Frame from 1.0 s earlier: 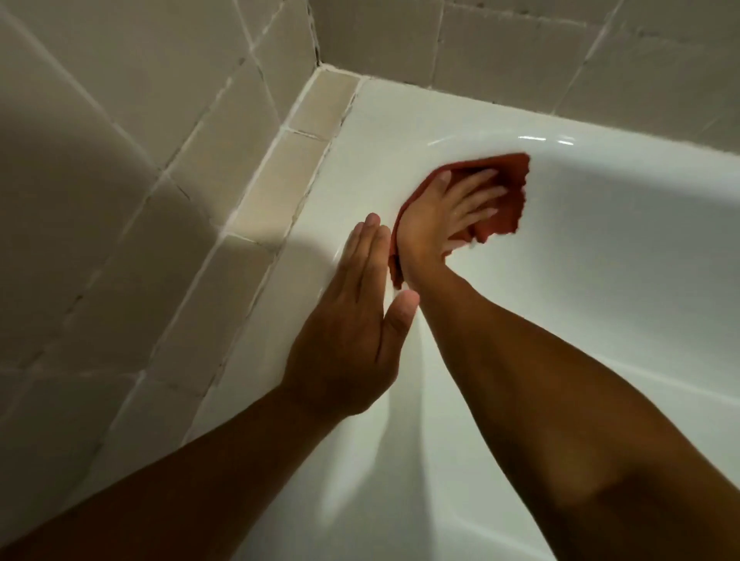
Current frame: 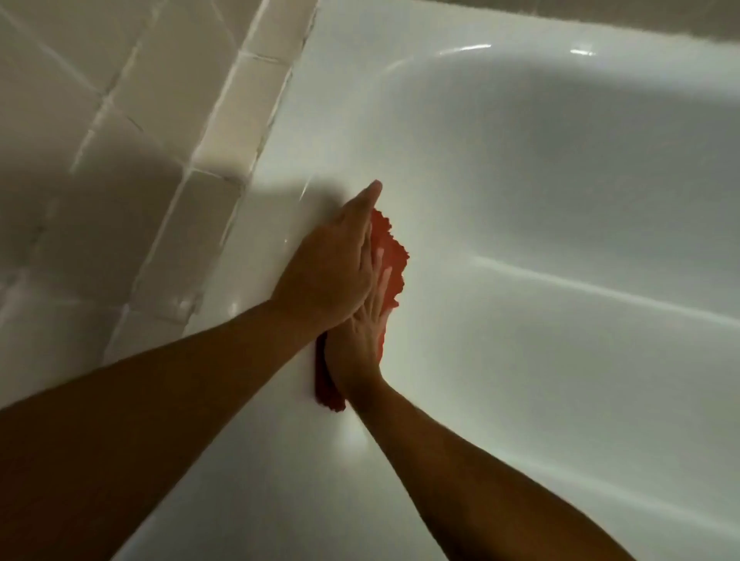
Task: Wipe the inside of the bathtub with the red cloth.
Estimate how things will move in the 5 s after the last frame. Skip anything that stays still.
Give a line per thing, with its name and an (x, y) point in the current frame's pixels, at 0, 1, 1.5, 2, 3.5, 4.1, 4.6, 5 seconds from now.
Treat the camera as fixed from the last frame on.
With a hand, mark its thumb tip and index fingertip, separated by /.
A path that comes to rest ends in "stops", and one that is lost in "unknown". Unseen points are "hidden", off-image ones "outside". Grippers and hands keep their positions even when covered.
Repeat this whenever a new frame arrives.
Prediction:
red cloth: (365, 301) (386, 445) (372, 458) (379, 411) (484, 398) (639, 447) outside outside
left hand: (370, 220)/(370, 178) (376, 330)/(380, 290) (387, 323)/(386, 281) (394, 321)/(391, 283) (454, 398)/(444, 360) (552, 442)/(523, 397) (693, 545)/(614, 484) outside/(708, 551)
right hand: (342, 293)/(363, 249) (363, 407)/(385, 381) (339, 454)/(357, 403) (344, 404)/(363, 367) (463, 430)/(454, 396) (605, 466)/(604, 432) outside outside

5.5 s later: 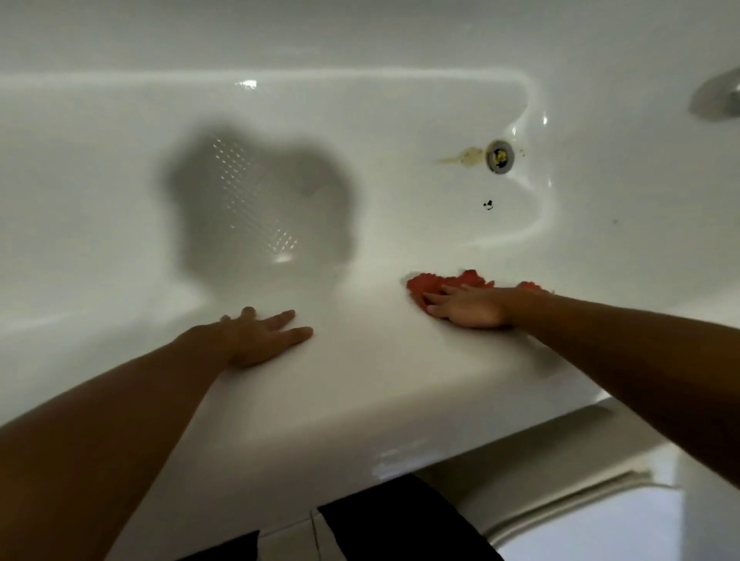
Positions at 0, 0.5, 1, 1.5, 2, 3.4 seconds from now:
red cloth: (460, 291) (533, 279) (585, 248) (552, 242) (465, 254) (539, 178)
left hand: (312, 328)/(291, 309) (379, 303)/(351, 289) (495, 279)/(459, 265) (415, 232)/(404, 210) (406, 230)/(400, 213) (411, 213)/(410, 198)
right hand: (425, 309)/(418, 295) (519, 293)/(500, 282) (570, 268)/(554, 259) (544, 252)/(534, 242) (467, 273)/(451, 264) (509, 168)/(513, 170)

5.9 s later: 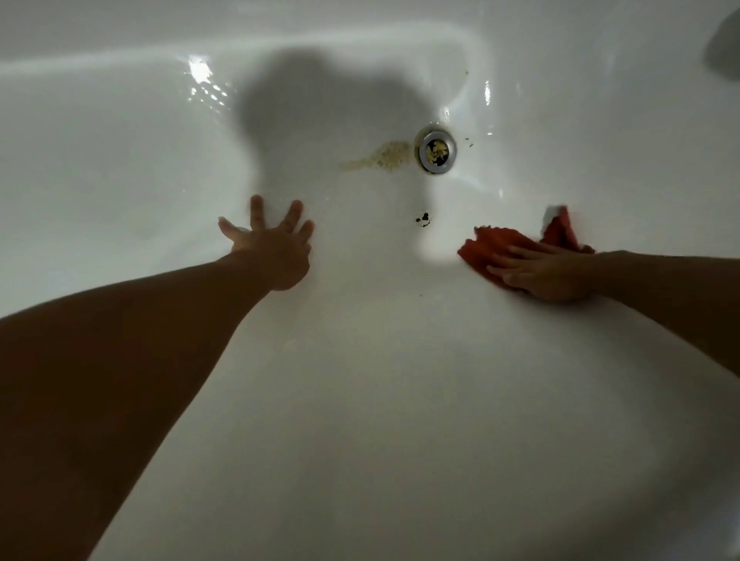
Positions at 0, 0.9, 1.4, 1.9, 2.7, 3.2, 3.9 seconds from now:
red cloth: (520, 254) (623, 52) (391, 299) (446, 287) (612, 37) (462, 72) (603, 26)
left hand: (308, 249)/(308, 217) (307, 245)/(312, 213) (315, 245)/(312, 209) (319, 248)/(311, 212) (310, 203)/(299, 141) (314, 202)/(301, 146) (308, 204)/(295, 143)
right hand: (498, 267)/(479, 246) (605, 91)/(604, 56) (395, 333)/(370, 310) (457, 314)/(432, 295) (580, 85)/(555, 49) (439, 121)/(438, 82) (578, 69)/(567, 27)

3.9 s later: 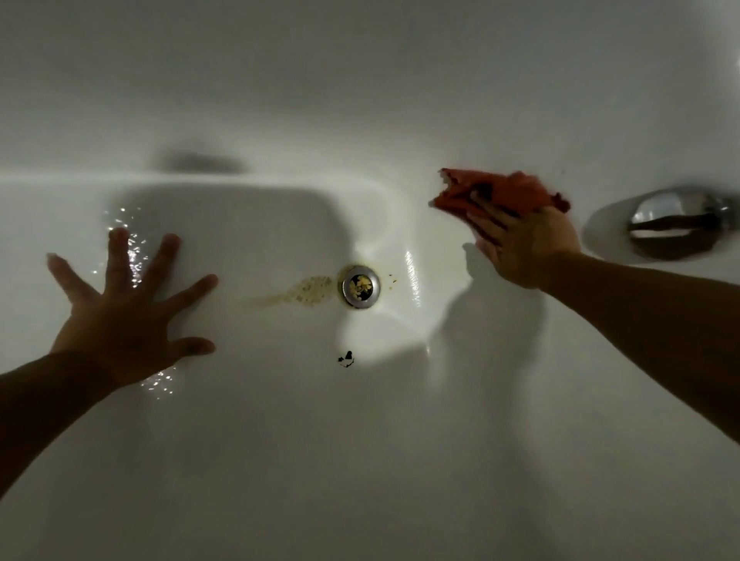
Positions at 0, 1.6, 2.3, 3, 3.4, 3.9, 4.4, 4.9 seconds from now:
red cloth: (499, 201) (430, 320) (364, 319) (379, 401) (467, 420) (560, 250) (558, 165) (564, 157)
left hand: (207, 345)/(200, 275) (220, 343)/(215, 267) (218, 344)/(214, 269) (186, 353)/(191, 299) (223, 356)/(222, 290) (272, 177)/(258, 88) (267, 142)/(252, 50) (286, 130)/(267, 22)
right hand: (484, 232)/(471, 196) (400, 314)/(418, 290) (356, 333)/(378, 327) (348, 429)/(353, 389) (444, 442)/(430, 404) (538, 292)/(536, 245) (538, 220)/(544, 157) (551, 208)/(550, 153)

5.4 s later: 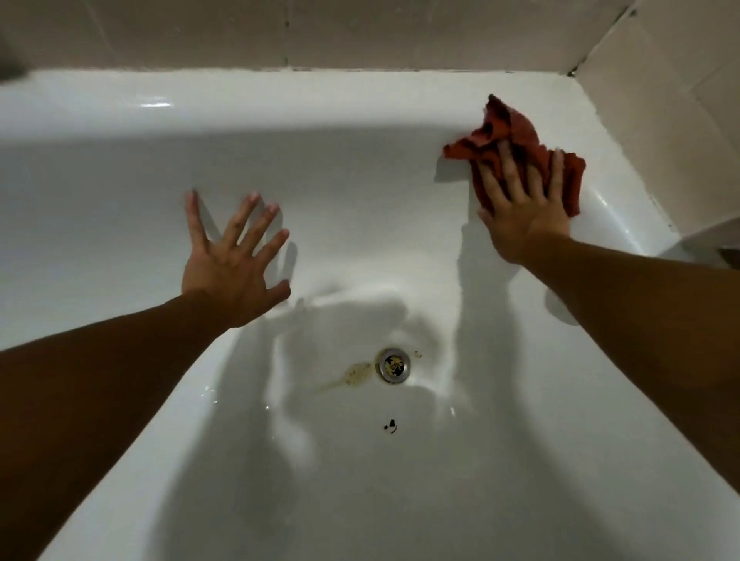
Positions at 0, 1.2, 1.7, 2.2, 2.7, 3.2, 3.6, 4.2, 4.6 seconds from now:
red cloth: (515, 160) outside outside outside outside hidden hidden hidden hidden
left hand: (298, 280)/(289, 223) outside outside outside unknown
right hand: (480, 210)/(485, 159) outside outside outside outside unknown

